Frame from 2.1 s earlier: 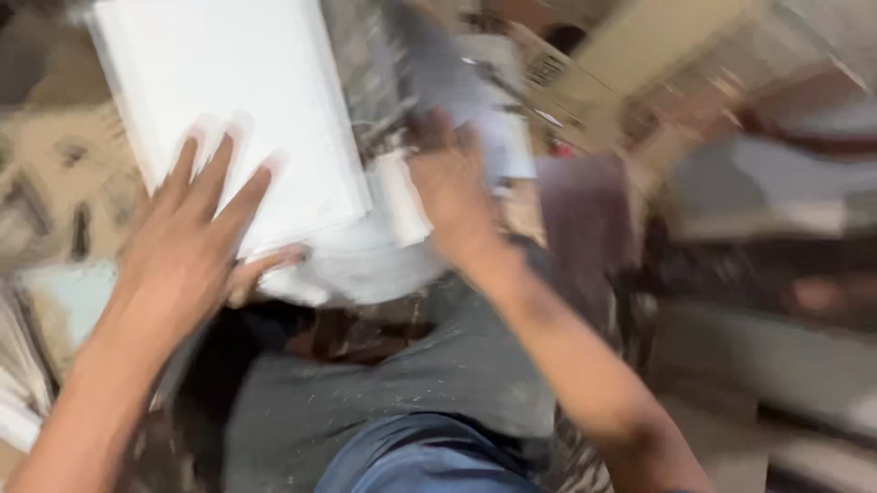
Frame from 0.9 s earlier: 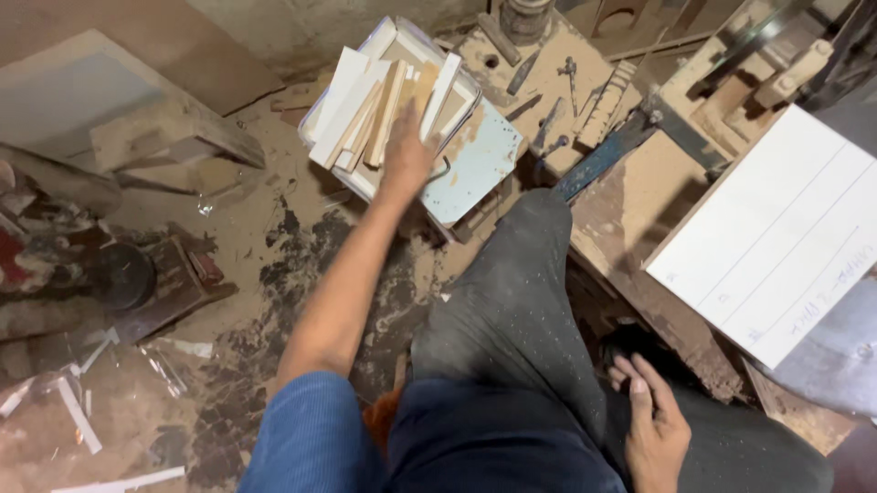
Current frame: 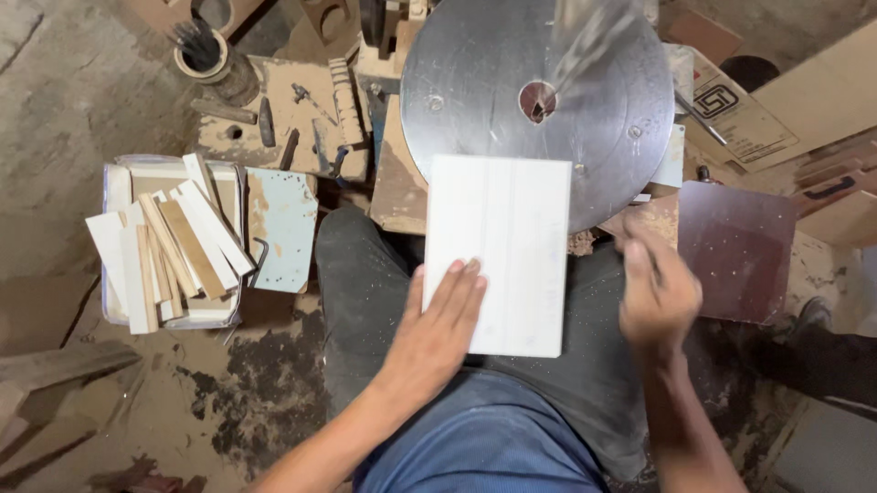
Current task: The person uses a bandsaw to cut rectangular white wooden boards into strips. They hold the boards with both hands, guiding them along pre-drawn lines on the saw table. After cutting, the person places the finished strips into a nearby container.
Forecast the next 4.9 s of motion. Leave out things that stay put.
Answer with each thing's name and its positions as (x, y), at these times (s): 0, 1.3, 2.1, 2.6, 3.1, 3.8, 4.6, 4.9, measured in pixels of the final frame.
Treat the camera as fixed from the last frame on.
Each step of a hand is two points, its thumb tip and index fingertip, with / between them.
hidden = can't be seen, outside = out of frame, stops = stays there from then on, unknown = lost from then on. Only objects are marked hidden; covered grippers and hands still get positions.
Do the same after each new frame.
white board with ruled lines: (497, 255) (520, 220) (523, 216) (521, 215) (520, 212) (518, 208) stops
left hand: (458, 321)/(478, 275) (465, 294)/(490, 232) (460, 283)/(491, 229) (462, 276)/(490, 227) (464, 274)/(490, 226) (458, 271)/(489, 221) (457, 268)/(486, 217) (458, 264)/(486, 214)
right hand: (629, 248)/(624, 226) (563, 185)/(572, 144) (566, 179)/(573, 139) (567, 179)/(572, 138) (568, 172)/(570, 135) (568, 169)/(572, 135) stops

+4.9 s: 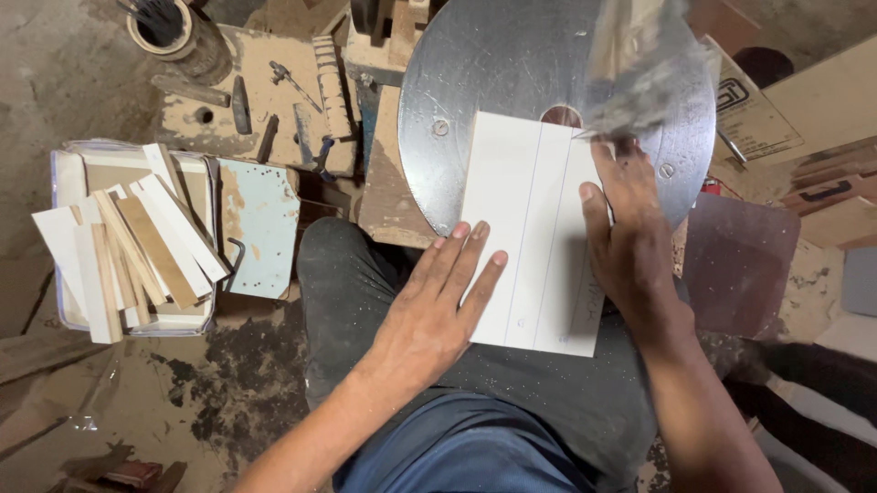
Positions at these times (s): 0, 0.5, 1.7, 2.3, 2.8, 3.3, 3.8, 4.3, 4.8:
white board with ruled lines: (532, 233) (534, 227) (537, 220) (534, 213) (538, 209) (539, 207) (538, 201) (538, 196) (538, 192)
left hand: (458, 297)/(496, 248) (461, 297)/(500, 244) (460, 287)/(501, 237) (461, 283)/(500, 231) (462, 284)/(503, 229) (464, 282)/(504, 224) (508, 339)/(505, 221) (510, 332)/(505, 216) (511, 331)/(506, 211)
right hand: (593, 187)/(599, 145) (600, 182)/(608, 138) (600, 178)/(609, 143) (602, 168)/(611, 125) (604, 167)/(607, 137) (605, 163)/(615, 114) (605, 159)/(611, 122) (607, 156)/(611, 118) (609, 149)/(618, 104)

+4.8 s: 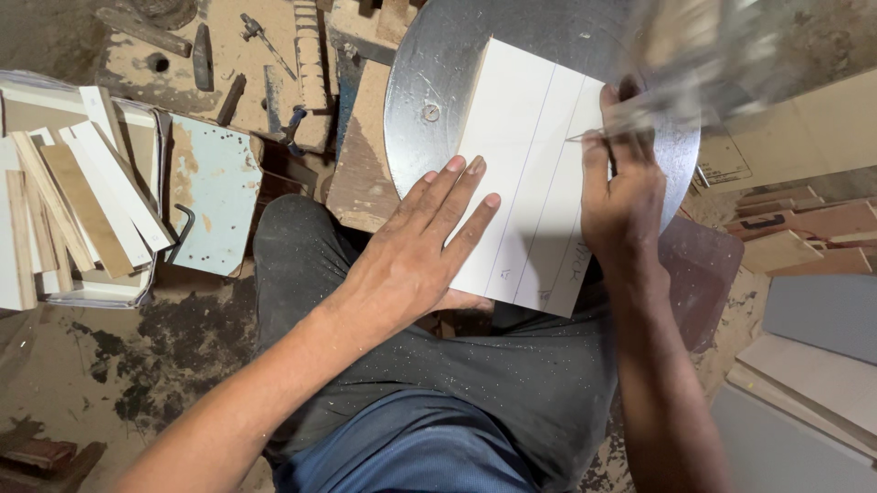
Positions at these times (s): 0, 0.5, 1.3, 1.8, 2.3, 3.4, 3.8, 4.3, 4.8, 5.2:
white board with ruled lines: (526, 178) (534, 174) (530, 172) (531, 169) (534, 164) (528, 160) (530, 153) (531, 151) (535, 144) (533, 142)
left hand: (487, 316)/(495, 193) (483, 308)/(497, 187) (488, 303)/(496, 182) (489, 300)/(498, 179) (495, 299)/(505, 179) (493, 292)/(497, 174) (488, 284)/(497, 172) (491, 283)/(505, 162) (494, 277)/(506, 155) (496, 273)/(507, 152)
right hand: (598, 143)/(611, 98) (597, 145)/(607, 107) (595, 139)/(605, 101) (594, 134)/(609, 99) (592, 127)/(605, 92) (584, 131)/(581, 123) (589, 117)/(623, 62) (589, 118)/(588, 113) (603, 101)/(617, 65) (630, 104)/(620, 92)

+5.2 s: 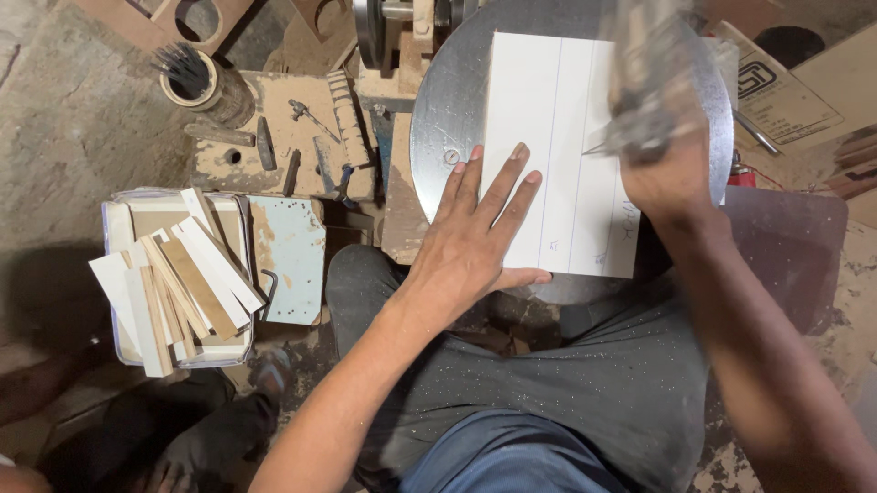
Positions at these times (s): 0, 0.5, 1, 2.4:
right hand: (662, 93)/(650, 83) (613, 106)/(647, 53) (622, 165)/(633, 130) (620, 189)/(632, 139)

